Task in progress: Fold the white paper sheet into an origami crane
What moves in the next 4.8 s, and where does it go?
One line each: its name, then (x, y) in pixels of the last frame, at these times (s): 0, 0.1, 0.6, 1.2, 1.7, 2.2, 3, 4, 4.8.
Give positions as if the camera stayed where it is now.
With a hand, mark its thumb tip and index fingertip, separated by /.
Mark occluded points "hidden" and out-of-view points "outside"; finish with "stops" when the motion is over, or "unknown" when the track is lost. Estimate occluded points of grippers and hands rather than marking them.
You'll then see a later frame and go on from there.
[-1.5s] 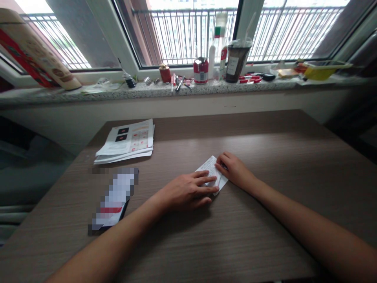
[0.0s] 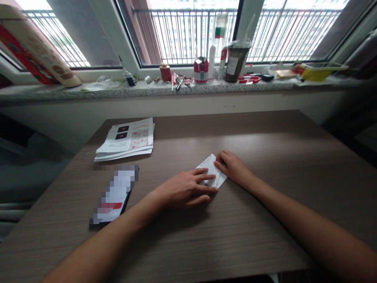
left hand: (208, 200)/(218, 193) (209, 201)/(219, 192) (209, 197)/(220, 186) (208, 199)/(219, 190) (207, 200)/(219, 194) (209, 199)/(219, 190) (211, 200)/(219, 182) (209, 201)/(218, 188) (209, 201)/(219, 188)
right hand: (216, 162)/(218, 164) (216, 162)/(218, 164) (216, 161)/(219, 165) (216, 161)/(218, 164) (216, 162)/(218, 164) (216, 162)/(218, 164) (220, 163)/(219, 164) (221, 166)/(221, 167) (225, 159)/(224, 161)

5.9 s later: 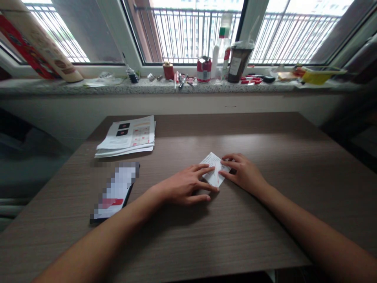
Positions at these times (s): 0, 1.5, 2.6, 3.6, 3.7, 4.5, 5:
left hand: (208, 201)/(219, 194) (197, 176)/(205, 170) (199, 173)/(202, 172) (203, 170)/(205, 167) (205, 170)/(207, 166) (209, 167)/(211, 165) (209, 169)/(210, 164)
right hand: (221, 172)/(218, 165) (220, 175)/(215, 171) (220, 176)/(214, 171) (219, 177)/(215, 176) (219, 178)/(216, 177) (220, 179)/(216, 178) (218, 186)/(217, 179)

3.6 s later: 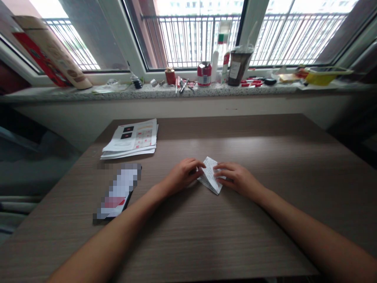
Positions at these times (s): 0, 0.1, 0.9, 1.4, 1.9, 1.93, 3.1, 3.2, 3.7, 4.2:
left hand: (202, 173)/(205, 170) (204, 173)/(206, 169) (208, 170)/(210, 168) (208, 172)/(209, 167) (209, 170)/(207, 170) (209, 170)/(207, 170) (205, 184)/(210, 178) (205, 186)/(211, 178) (206, 191)/(216, 178) (207, 192)/(216, 180)
right hand: (218, 180)/(214, 179) (218, 181)/(215, 180) (219, 182)/(215, 181) (217, 190)/(216, 182) (217, 190)/(218, 185) (217, 190)/(218, 185) (218, 191)/(213, 184) (218, 191)/(213, 184) (221, 185)/(213, 180) (220, 180)/(213, 176)

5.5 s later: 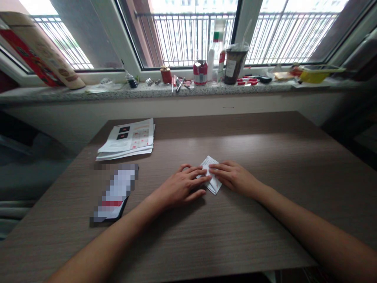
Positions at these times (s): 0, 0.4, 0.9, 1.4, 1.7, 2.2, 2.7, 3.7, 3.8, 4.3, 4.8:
left hand: (205, 193)/(213, 179) (203, 194)/(213, 183) (205, 202)/(216, 189) (205, 208)/(217, 195) (205, 208)/(217, 190) (205, 197)/(213, 181) (203, 191)/(211, 179) (211, 202)/(213, 181) stops
right hand: (218, 178)/(209, 174) (218, 179)/(208, 173) (218, 178)/(209, 174) (218, 178)/(209, 173) (218, 179)/(209, 174) (219, 180)/(210, 176) (220, 178)/(210, 175) (217, 178)/(217, 178) (217, 178)/(217, 178) (216, 162)/(216, 164) (215, 157)/(216, 159)

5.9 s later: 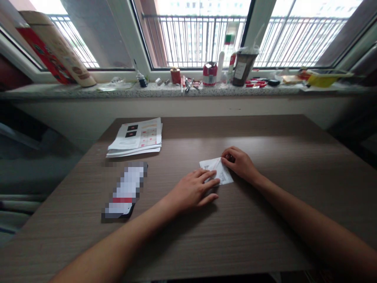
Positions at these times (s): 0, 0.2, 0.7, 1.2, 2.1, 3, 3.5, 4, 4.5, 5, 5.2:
left hand: (218, 198)/(221, 182) (216, 195)/(219, 180) (212, 188)/(215, 174) (211, 182)/(214, 178) (211, 190)/(213, 179) (206, 180)/(212, 177) (205, 172)/(206, 170) (204, 168)/(205, 163) (211, 184)/(214, 173) (211, 187)/(213, 175) (211, 187)/(212, 176)
right hand: (223, 159)/(223, 160) (223, 161)/(221, 159) (222, 175)/(216, 172) (222, 189)/(214, 175) (222, 193)/(214, 174) (222, 183)/(215, 174) (226, 171)/(221, 171) (223, 170)/(221, 161) (222, 173)/(219, 165) (229, 170)/(220, 166) (230, 171)/(221, 167)

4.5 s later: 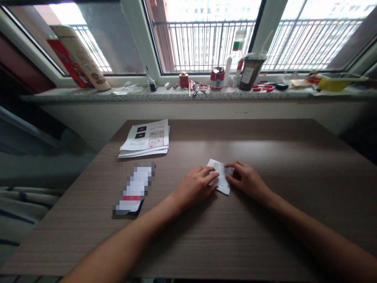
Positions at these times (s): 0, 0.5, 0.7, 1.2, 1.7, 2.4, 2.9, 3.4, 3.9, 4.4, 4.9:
left hand: (217, 186)/(220, 175) (217, 189)/(218, 178) (216, 190)/(218, 178) (217, 189)/(221, 178) (216, 189)/(218, 186) (215, 202)/(219, 198) (215, 203)/(219, 198) (215, 202)/(219, 195) (216, 197)/(223, 186) stops
right hand: (228, 176)/(225, 168) (235, 173)/(226, 169) (235, 174)/(226, 170) (234, 174)/(227, 173) (231, 170)/(227, 172) (226, 168)/(225, 170) (222, 167)/(224, 168) stops

